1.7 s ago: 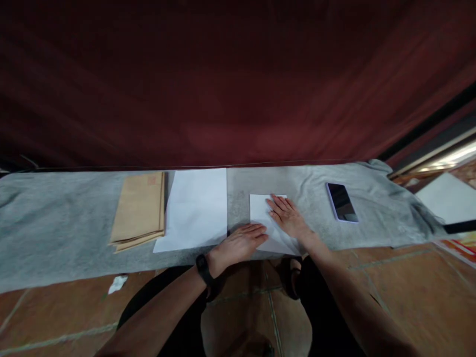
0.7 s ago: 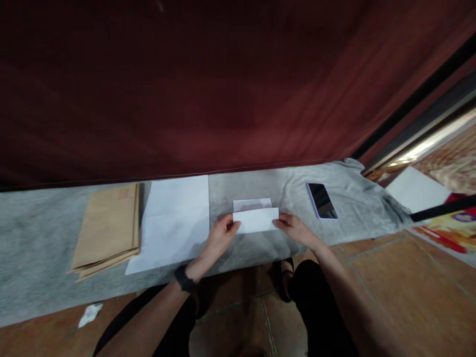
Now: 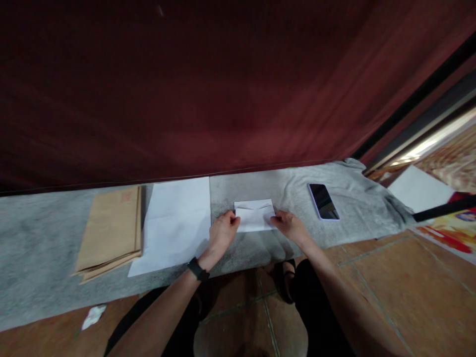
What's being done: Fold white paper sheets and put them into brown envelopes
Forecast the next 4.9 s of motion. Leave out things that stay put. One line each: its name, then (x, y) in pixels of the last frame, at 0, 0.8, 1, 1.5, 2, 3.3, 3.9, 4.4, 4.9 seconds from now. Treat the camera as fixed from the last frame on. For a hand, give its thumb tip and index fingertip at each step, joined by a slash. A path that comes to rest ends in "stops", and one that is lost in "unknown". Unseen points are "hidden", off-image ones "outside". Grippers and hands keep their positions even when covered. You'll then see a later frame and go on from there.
left hand: (238, 219)/(236, 223) (238, 216)/(238, 224) (238, 216)/(238, 224) (238, 215)/(237, 220) (238, 215)/(238, 221) (237, 215)/(235, 218) (242, 215)/(241, 210) (260, 232)/(252, 213) (247, 228)/(243, 211)
right hand: (272, 219)/(274, 223) (272, 215)/(275, 217) (271, 214)/(275, 217) (271, 212)/(278, 213) (255, 217)/(253, 208) (254, 221)/(256, 206) (257, 220)/(260, 206) (261, 221)/(262, 207) (278, 216)/(279, 202)

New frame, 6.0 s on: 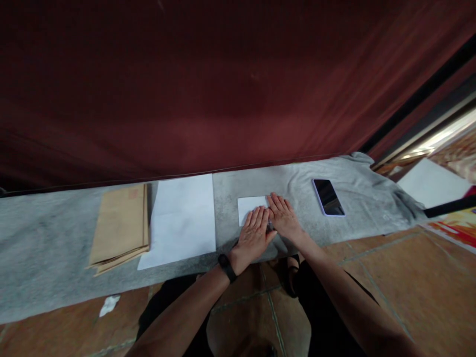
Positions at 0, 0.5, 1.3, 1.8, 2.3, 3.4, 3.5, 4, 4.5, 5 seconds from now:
left hand: (275, 231)/(269, 212) (257, 228)/(250, 209) (274, 213)/(277, 206) (259, 209)/(257, 198) (252, 227)/(260, 218) (237, 211)/(234, 199) (237, 211)/(233, 199) (241, 211)/(239, 202) (253, 222)/(245, 205) (251, 223)/(242, 206)
right hand: (270, 212)/(268, 199) (278, 209)/(278, 197) (259, 238)/(259, 223) (259, 238)/(256, 223) (275, 226)/(265, 216) (272, 206)/(272, 210) (274, 206)/(274, 207) (253, 223)/(252, 208) (264, 218)/(263, 203) (259, 227)/(257, 209)

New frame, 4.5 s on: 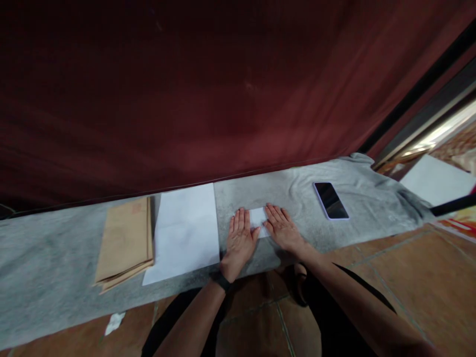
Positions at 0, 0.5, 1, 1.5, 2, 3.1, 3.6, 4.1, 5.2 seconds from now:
left hand: (256, 229)/(247, 212) (254, 230)/(244, 213) (272, 232)/(276, 224) (271, 220)/(272, 209) (256, 224)/(249, 209) (274, 257)/(269, 236) (278, 263)/(275, 237) (280, 265)/(272, 239) (266, 246)/(262, 228)
right hand: (267, 225)/(265, 210) (262, 234)/(259, 216) (257, 256)/(255, 241) (254, 260)/(250, 241) (267, 243)/(264, 224) (256, 235)/(248, 222) (262, 218)/(256, 209) (249, 229)/(242, 220) (269, 214)/(265, 204)

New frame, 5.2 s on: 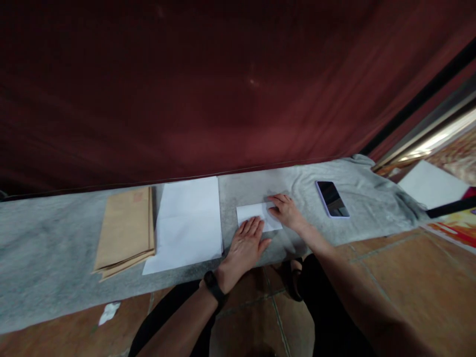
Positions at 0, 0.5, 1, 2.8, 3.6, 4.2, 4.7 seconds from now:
folded white paper sheet: (259, 217) (268, 189) (258, 217) (263, 222) (268, 212) (260, 221) (259, 215)
left hand: (268, 240)/(264, 223) (244, 210)/(240, 199) (242, 217)/(240, 207) (248, 222)/(241, 207) (258, 220)/(255, 217) (253, 213)/(250, 209) (249, 209)/(246, 208)
right hand: (271, 209)/(267, 200) (285, 190)/(283, 190) (272, 228)/(270, 229) (253, 243)/(254, 219) (274, 213)/(271, 209) (268, 223)/(264, 221) (272, 216)/(271, 214)

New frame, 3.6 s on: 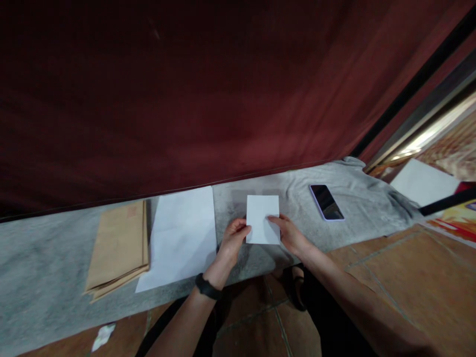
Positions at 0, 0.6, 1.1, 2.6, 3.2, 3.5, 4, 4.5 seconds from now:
folded white paper sheet: (263, 219) (255, 229) (253, 222) (263, 230) (262, 229) stops
left hand: (253, 227)/(250, 225) (247, 221)/(245, 217) (243, 217)/(241, 216) (269, 251)/(268, 231) (253, 249)/(259, 236) (258, 249)/(255, 230) (253, 248)/(246, 229) (256, 238)/(254, 220)
right hand: (268, 219)/(266, 216) (263, 230)/(260, 228) (267, 222)/(266, 221) (277, 233)/(284, 236) (255, 234)/(250, 223) (254, 234)/(250, 222) (276, 231)/(275, 217) (260, 235)/(257, 222)

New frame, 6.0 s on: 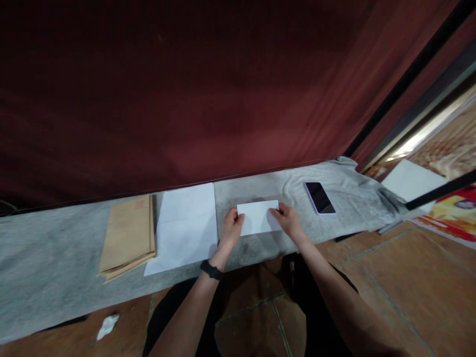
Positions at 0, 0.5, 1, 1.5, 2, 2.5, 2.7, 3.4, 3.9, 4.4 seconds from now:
folded white paper sheet: (259, 217) (256, 219) (256, 220) (254, 220) (257, 221) (257, 220) (255, 220) (258, 207) (257, 213) (260, 219)
left hand: (243, 215)/(244, 215) (243, 218)/(243, 209) (252, 224)/(246, 210) (249, 226)/(242, 212) (265, 237)/(261, 218) (255, 232)/(247, 216) (255, 232)/(247, 216) (246, 225)/(235, 205) (232, 223)/(235, 210) (256, 233)/(255, 221)
right hand: (271, 209)/(271, 212) (253, 226)/(251, 213) (256, 227)/(254, 214) (269, 224)/(268, 210) (270, 223)/(269, 210) (271, 214)/(267, 206) (267, 212)/(262, 204) (275, 201)/(271, 200) (274, 216)/(269, 217) (279, 225)/(271, 224)

